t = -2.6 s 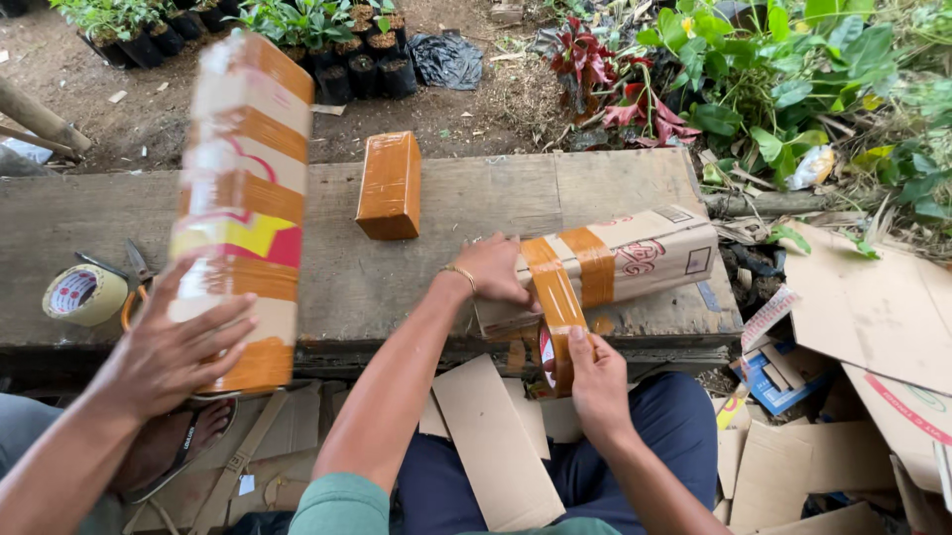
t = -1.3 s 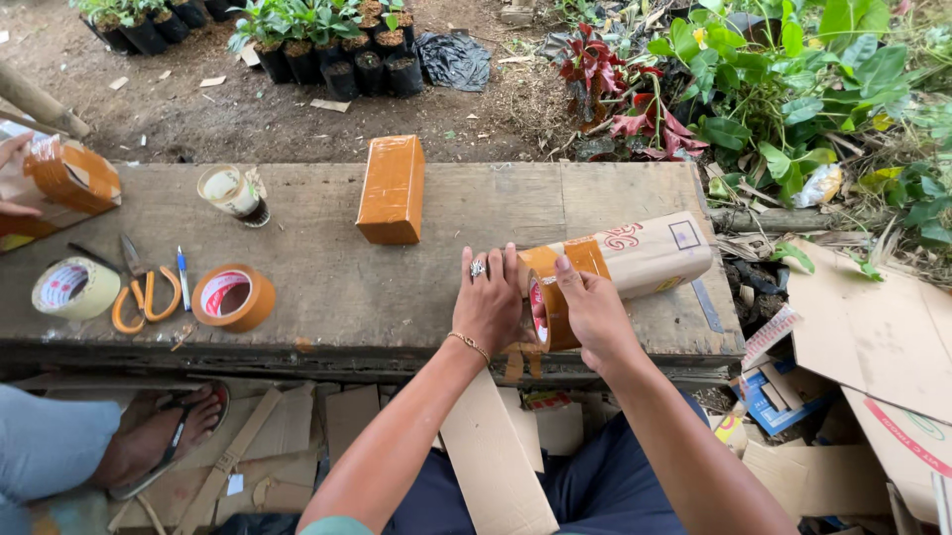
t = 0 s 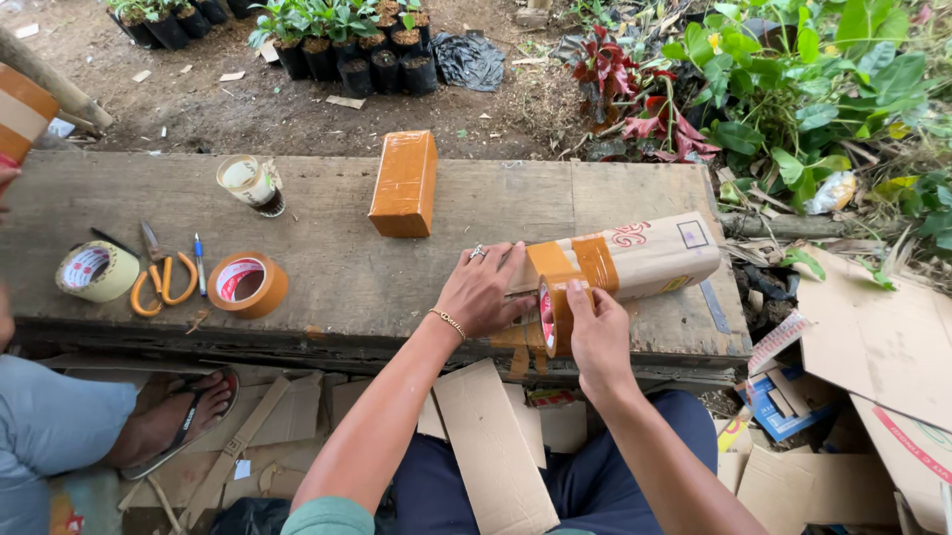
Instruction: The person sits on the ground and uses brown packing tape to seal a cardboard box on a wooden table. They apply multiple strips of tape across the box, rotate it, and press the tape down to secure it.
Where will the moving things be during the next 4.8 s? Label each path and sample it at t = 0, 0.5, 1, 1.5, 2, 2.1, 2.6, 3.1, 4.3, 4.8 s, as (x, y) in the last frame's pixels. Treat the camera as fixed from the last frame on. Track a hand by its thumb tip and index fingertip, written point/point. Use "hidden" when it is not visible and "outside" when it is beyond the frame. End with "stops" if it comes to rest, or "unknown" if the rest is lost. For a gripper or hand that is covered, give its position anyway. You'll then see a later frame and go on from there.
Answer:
long printed cardboard box: (602, 267) (608, 270) (609, 277) (600, 268) (594, 236) (591, 231) (595, 220) (609, 280) (614, 288) (607, 289)
brown packing tape roll: (564, 315) (564, 365) (555, 380) (553, 348) (556, 238) (551, 231) (550, 223) (561, 287) (551, 382) (570, 361)
left hand: (533, 304)/(517, 243) (532, 298)/(518, 239) (537, 302)/(520, 241) (527, 271)/(523, 228) (520, 210)/(509, 192) (523, 208)/(507, 203) (515, 268)/(512, 193) (523, 323)/(522, 244) (529, 328)/(521, 246) (535, 322)/(511, 290)
right hand: (579, 278)/(559, 293) (579, 335)/(561, 349) (566, 350)/(551, 366) (564, 311)/(545, 332) (557, 190)/(543, 221) (550, 182)/(537, 214) (549, 164)/(534, 195) (564, 236)/(546, 256) (564, 356)/(547, 366) (585, 333)/(565, 351)

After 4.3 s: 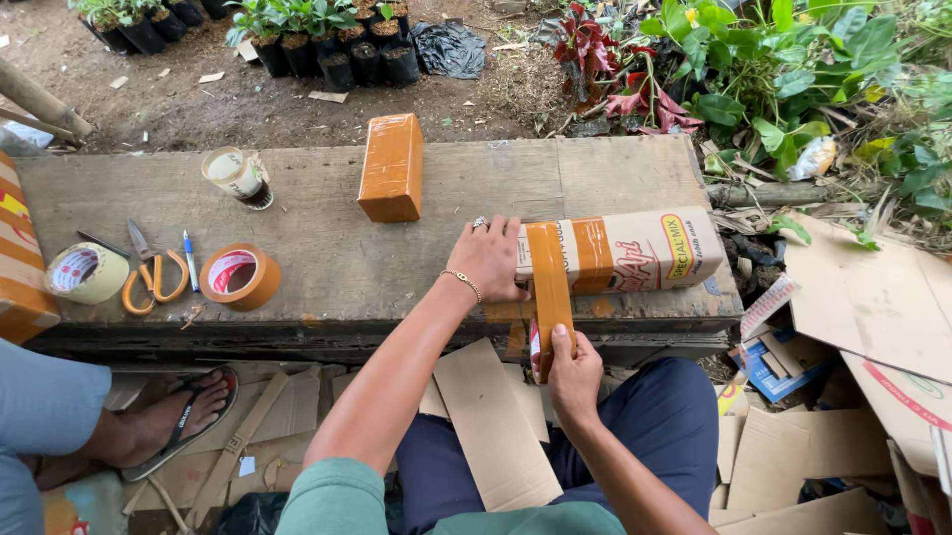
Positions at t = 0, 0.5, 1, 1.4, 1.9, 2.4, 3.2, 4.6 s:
long printed cardboard box: (607, 254) (599, 255) (591, 229) (588, 215) (601, 226) (592, 222) (598, 226) (588, 224)
brown packing tape roll: (550, 351) (567, 327) (556, 247) (561, 270) (561, 325) (557, 239) (558, 320) (553, 314)
left hand: (525, 300)/(512, 219) (531, 293)/(506, 265) (519, 249)/(506, 194) (521, 274)/(509, 204) (532, 281)/(513, 217) (530, 259)/(514, 191) (522, 280)/(503, 212) (522, 279)/(506, 201)
right hand: (561, 324)/(546, 336) (580, 299)/(562, 318) (557, 221)/(545, 235) (577, 242)/(557, 256) (575, 293)/(555, 305) (562, 223)/(548, 230) (573, 285)/(555, 298) (561, 283)/(552, 295)

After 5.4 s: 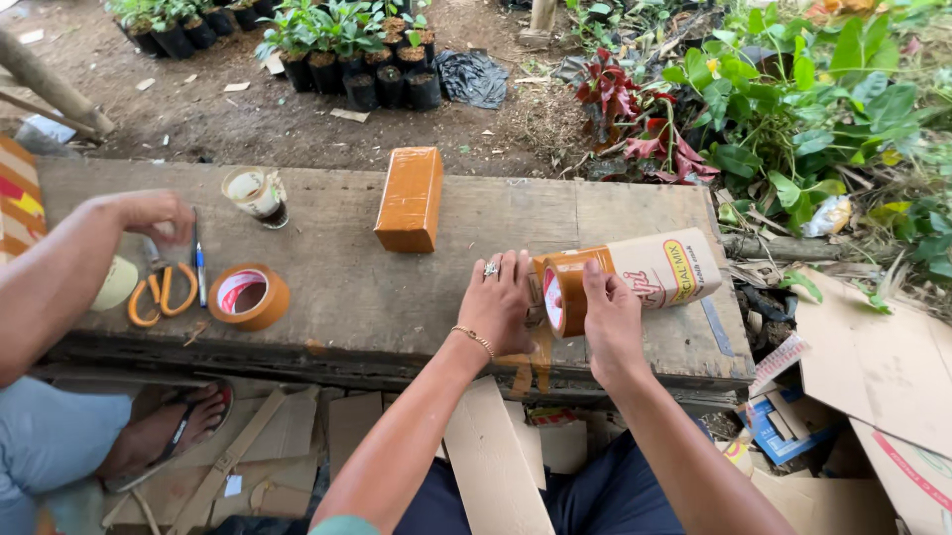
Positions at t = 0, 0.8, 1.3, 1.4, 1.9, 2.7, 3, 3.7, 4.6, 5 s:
long printed cardboard box: (607, 279) (607, 297) (609, 274) (606, 272) (619, 294) (605, 306) stops
brown packing tape roll: (570, 299) (576, 346) (569, 290) (566, 325) (554, 382) (549, 400) (558, 395) stops
long metal cutter blade: (716, 325) (716, 325) (716, 325) (716, 325) (716, 325) (716, 325) (675, 325) (571, 323) (625, 347) (637, 349)
left hand: (528, 349)/(519, 254) (529, 325)/(514, 302) (535, 322)/(521, 239) (531, 315)/(522, 241) (538, 329)/(528, 253) (549, 352)/(543, 342) (558, 350)/(562, 347) stops
right hand: (591, 261)/(572, 278) (590, 323)/(579, 323) (582, 271)/(570, 271) (578, 301)/(567, 305) (560, 359)/(553, 366) (671, 348)/(679, 347) (713, 320)/(737, 316) (606, 329)/(581, 317) (627, 349)/(636, 342) (630, 343)/(654, 336)

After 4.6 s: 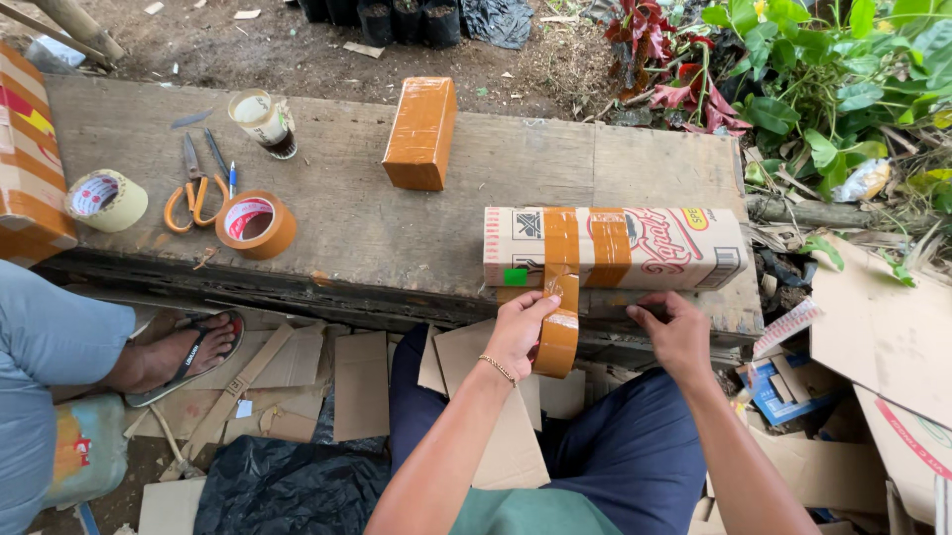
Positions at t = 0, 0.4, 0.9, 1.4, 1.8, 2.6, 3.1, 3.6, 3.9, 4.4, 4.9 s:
long printed cardboard box: (613, 248) (613, 248) (616, 249) (616, 246) (595, 239) (550, 236) (543, 270) (539, 229) (554, 238) (537, 245) (537, 245)
brown packing tape roll: (555, 342) (557, 346) (551, 345) (522, 361) (527, 349) (550, 366) (560, 375) (556, 375) (556, 377) (569, 360) (566, 346)
long metal cutter blade: (631, 308) (643, 309) (641, 312) (640, 315) (640, 315) (640, 315) (640, 315) (640, 315) (640, 315) (671, 296) (696, 281)
left hand: (556, 298)/(560, 300) (556, 299)/(561, 302) (554, 296)/(559, 299) (533, 329)/(537, 332) (535, 319)/(539, 322) (561, 339)/(565, 340) (574, 345)/(577, 346) (568, 347)/(572, 348) (566, 349)/(570, 350) (571, 332)/(574, 333) (559, 320)/(564, 321)
right hand: (633, 310)/(642, 303) (636, 304)/(662, 298) (543, 268)/(562, 198) (550, 279)/(562, 194) (643, 279)/(624, 194) (623, 280)/(630, 200) (610, 297)/(617, 225) (613, 280)/(623, 199) (621, 287)/(652, 202) (619, 298)/(675, 242) (680, 315)/(717, 279)

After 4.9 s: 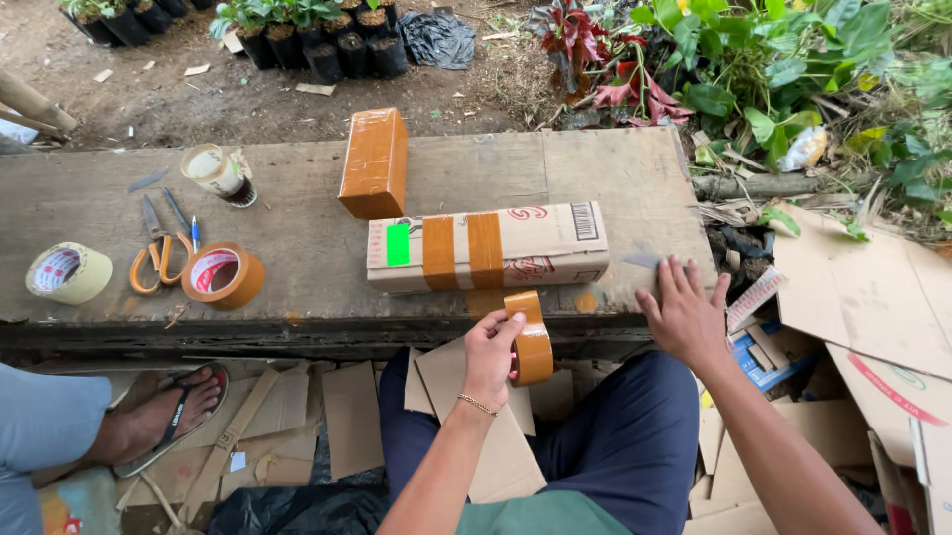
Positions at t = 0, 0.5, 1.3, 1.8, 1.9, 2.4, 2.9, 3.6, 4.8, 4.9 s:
brown packing tape roll: (530, 343) (531, 357) (545, 338) (550, 282) (547, 277) (550, 284) (555, 271) (552, 262) (549, 251) (546, 254)
left hand: (519, 319)/(525, 319) (524, 333)/(525, 328) (547, 300)/(540, 298) (556, 226)/(544, 218) (552, 213)/(544, 207) (540, 199)/(529, 199) (541, 189)/(531, 191) (541, 208)/(531, 210) (551, 197)/(552, 218) (535, 186)/(541, 199)
right hand: (635, 296)/(664, 257) (551, 292)/(536, 208) (539, 364)/(537, 329) (543, 328)/(558, 288) (545, 315)/(554, 297) (530, 300)/(584, 261) (535, 291)/(570, 263) (531, 267)/(565, 241) (528, 281)/(553, 252) (529, 283)/(552, 256)

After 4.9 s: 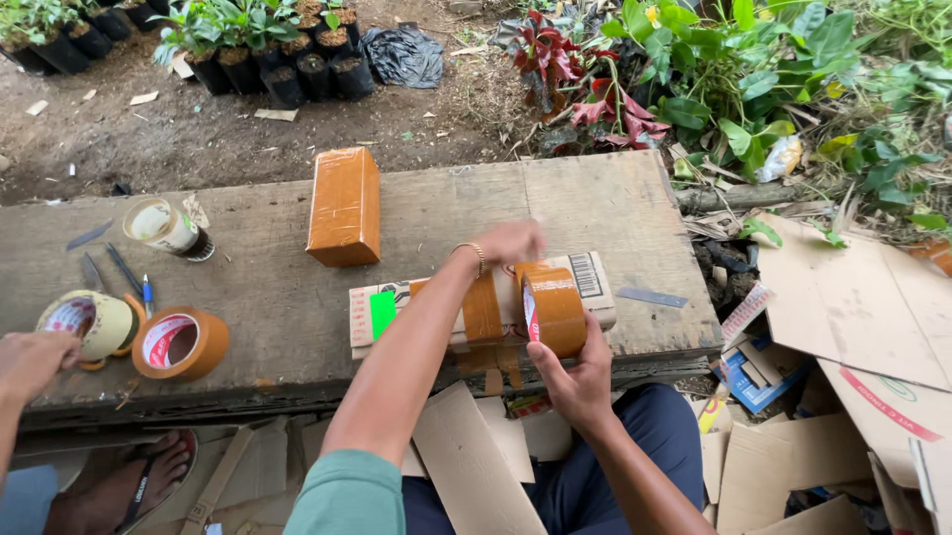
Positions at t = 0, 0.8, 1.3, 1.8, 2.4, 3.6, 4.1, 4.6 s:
brown packing tape roll: (552, 311) (562, 391) (554, 399) (548, 350) (549, 382) (562, 383) (560, 314) (562, 376)
left hand: (532, 222)/(537, 233) (517, 354)/(508, 260) (519, 354)/(512, 261) (509, 326)/(498, 269) (512, 345)/(505, 266) (522, 352)/(503, 273) (527, 351)/(509, 256) (519, 341)/(500, 261)
right hand: (535, 345)/(558, 311) (576, 360)/(557, 372) (563, 376)/(550, 391) (554, 321)/(532, 334) (552, 349)/(538, 363) (577, 345)/(556, 356) (571, 294)/(553, 305) (569, 347)/(552, 355)

